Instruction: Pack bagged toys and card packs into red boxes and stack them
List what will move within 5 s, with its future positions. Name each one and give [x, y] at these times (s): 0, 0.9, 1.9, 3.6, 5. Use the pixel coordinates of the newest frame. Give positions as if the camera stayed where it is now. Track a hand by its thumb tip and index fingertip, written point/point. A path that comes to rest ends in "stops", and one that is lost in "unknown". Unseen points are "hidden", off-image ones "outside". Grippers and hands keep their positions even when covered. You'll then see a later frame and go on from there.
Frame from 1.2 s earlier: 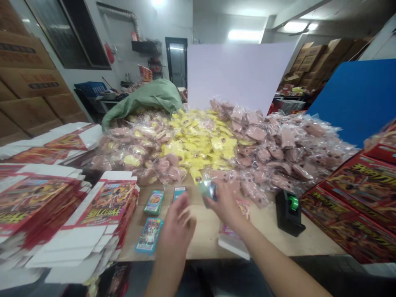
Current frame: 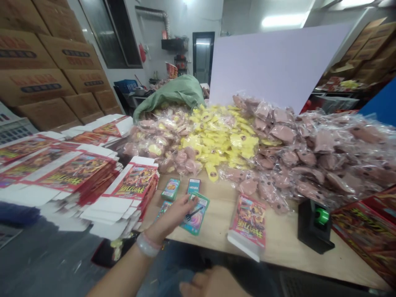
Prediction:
green card stack with sword picture: [195, 214] [219, 221] [254, 252] [235, 293] [191, 230]
left hand: [199, 198]/[201, 200] [218, 212]/[213, 208] [231, 207]/[231, 207] [215, 215]/[234, 222] [175, 215]/[178, 203]
right hand: [190, 283]/[189, 270] [223, 221]/[227, 204] [258, 218]/[252, 227] [246, 239]/[241, 250] [196, 228]/[192, 231]

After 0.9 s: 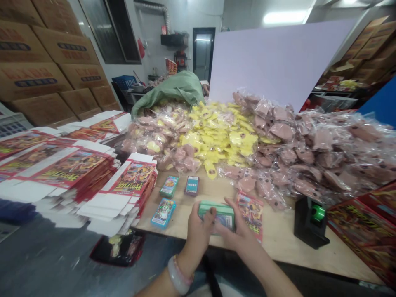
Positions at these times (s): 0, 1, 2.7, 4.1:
green card stack with sword picture: [217, 217] [251, 246] [231, 288] [188, 225]
left hand: [215, 207]/[210, 204] [229, 203]/[228, 204] [212, 211]/[231, 217] [172, 211]/[176, 199]
right hand: [220, 216]/[225, 200] [254, 214]/[249, 223] [242, 234]/[237, 244] [193, 224]/[189, 226]

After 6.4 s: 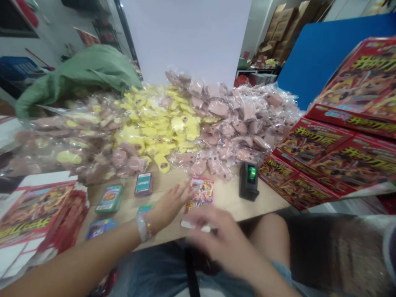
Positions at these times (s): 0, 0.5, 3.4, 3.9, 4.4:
left hand: [179, 204]/[198, 192] [91, 232]/[103, 210] unknown
right hand: [198, 231]/[193, 218] [131, 209]/[129, 197] [130, 187]/[126, 182] [136, 195]/[139, 197] [143, 173]/[142, 178]

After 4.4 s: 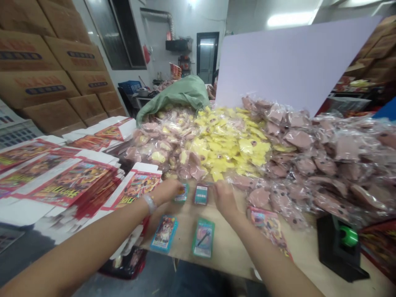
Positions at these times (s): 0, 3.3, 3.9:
red printed toy box: [271, 235] [279, 232] [239, 205]
left hand: [184, 188]/[182, 187] [272, 245]/[262, 212] [242, 222]/[223, 182]
right hand: [215, 188]/[213, 192] [316, 192]/[307, 188] [251, 149]/[248, 151]

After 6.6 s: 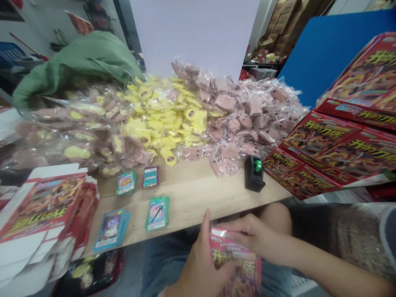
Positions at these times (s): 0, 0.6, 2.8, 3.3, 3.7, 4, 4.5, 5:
red printed toy box: [235, 264] [228, 180] outside outside outside stops
red printed toy box: [40, 206] hidden hidden [377, 125] [268, 211] [246, 245] [236, 259] [224, 266]
left hand: [229, 263]/[205, 211] [225, 185]/[232, 171] unknown
right hand: [228, 239]/[215, 242] [262, 179]/[262, 177] outside outside [316, 212]/[283, 193] [261, 218]/[242, 221] [236, 236]/[222, 223] [240, 258]/[224, 225]

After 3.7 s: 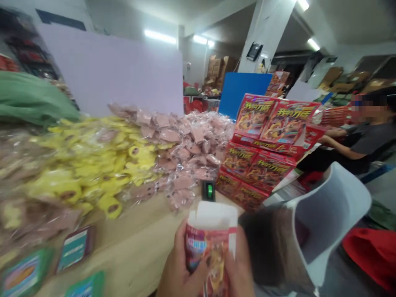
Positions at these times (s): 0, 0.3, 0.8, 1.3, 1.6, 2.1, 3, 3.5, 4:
red printed toy box: [210, 252] outside outside outside [165, 237] [170, 227] [151, 252] [157, 246] [157, 246]
left hand: [209, 248]/[189, 217] outside/[162, 291] outside/[158, 279] outside/[160, 276] [151, 250]/[163, 233] [160, 233]/[167, 218] outside unknown
right hand: [235, 245]/[220, 225] [196, 271]/[177, 284] outside/[161, 295] outside [210, 204]/[214, 203] [195, 227]/[198, 235] [124, 263]/[129, 241] outside outside

